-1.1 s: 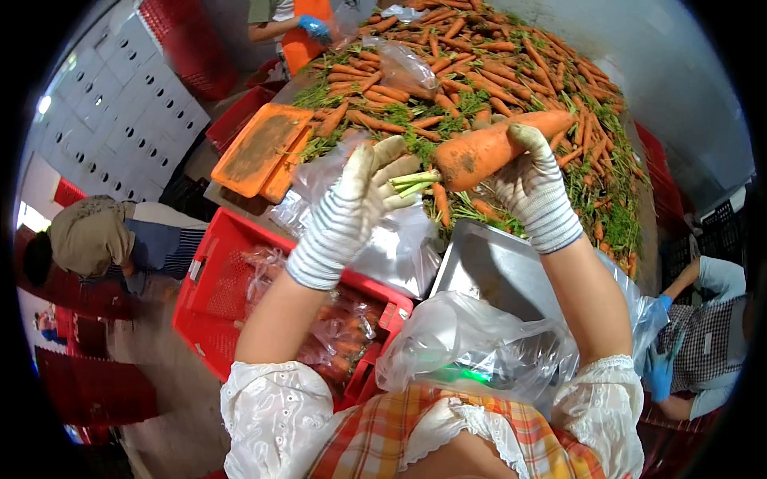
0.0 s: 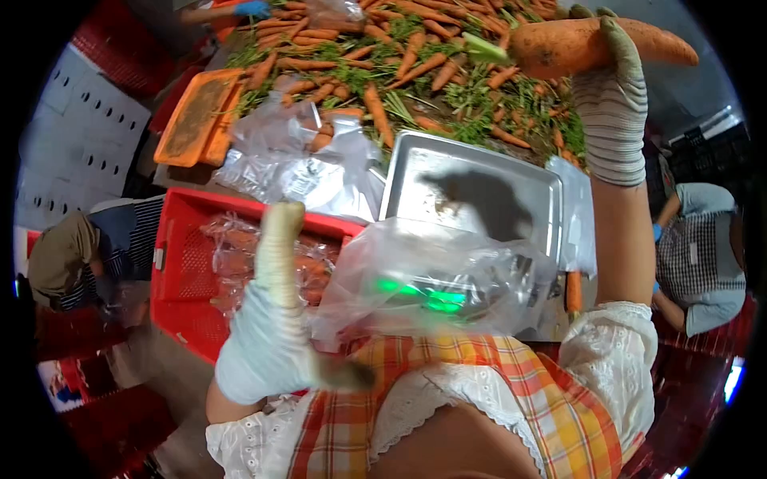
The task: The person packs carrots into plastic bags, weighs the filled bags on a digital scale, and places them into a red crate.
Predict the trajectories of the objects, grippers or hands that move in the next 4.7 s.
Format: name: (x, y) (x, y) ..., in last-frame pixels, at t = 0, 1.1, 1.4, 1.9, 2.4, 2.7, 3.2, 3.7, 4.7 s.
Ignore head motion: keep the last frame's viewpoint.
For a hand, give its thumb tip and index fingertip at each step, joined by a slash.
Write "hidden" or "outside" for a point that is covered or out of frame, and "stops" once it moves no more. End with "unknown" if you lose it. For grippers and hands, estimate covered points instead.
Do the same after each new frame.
thick carrot with trimmed green stalks: (593, 46) (461, 235) (452, 233) (467, 230) stops
clear plastic bag: (431, 281) (412, 236) (429, 232) (466, 222) stops
long tapered carrot: (411, 54) (411, 54) (411, 54) (411, 54) (411, 54) (412, 51) (470, 31) (497, 93) (503, 124)
left hand: (322, 301)/(264, 202) (310, 227)/(302, 166) (368, 183)/(386, 141) (413, 148)/(417, 122) (402, 138)/(416, 132) (410, 132)/(424, 128) (398, 104)/(414, 98) (451, 83)/(432, 64) (459, 127)/(435, 91)
right hand: (621, 41)/(601, 16) (533, 271)/(521, 225) (518, 261)/(510, 227) (454, 121)/(436, 115) (420, 103)/(418, 90) (413, 66)/(403, 58) (519, 29)/(507, 29) (565, 102)/(548, 84) (542, 142)/(541, 102)

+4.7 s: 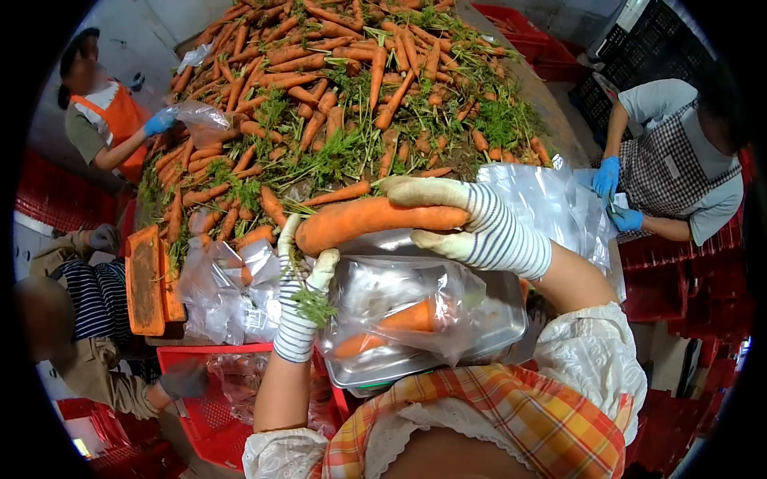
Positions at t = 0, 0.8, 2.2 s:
long tapered carrot: (378, 219) (336, 248) (416, 473)
left hand: (332, 252)/(297, 214) (319, 282)/(261, 243) outside
right hand: (416, 245)/(394, 193) (405, 229)/(363, 198) (550, 468)/(538, 433)

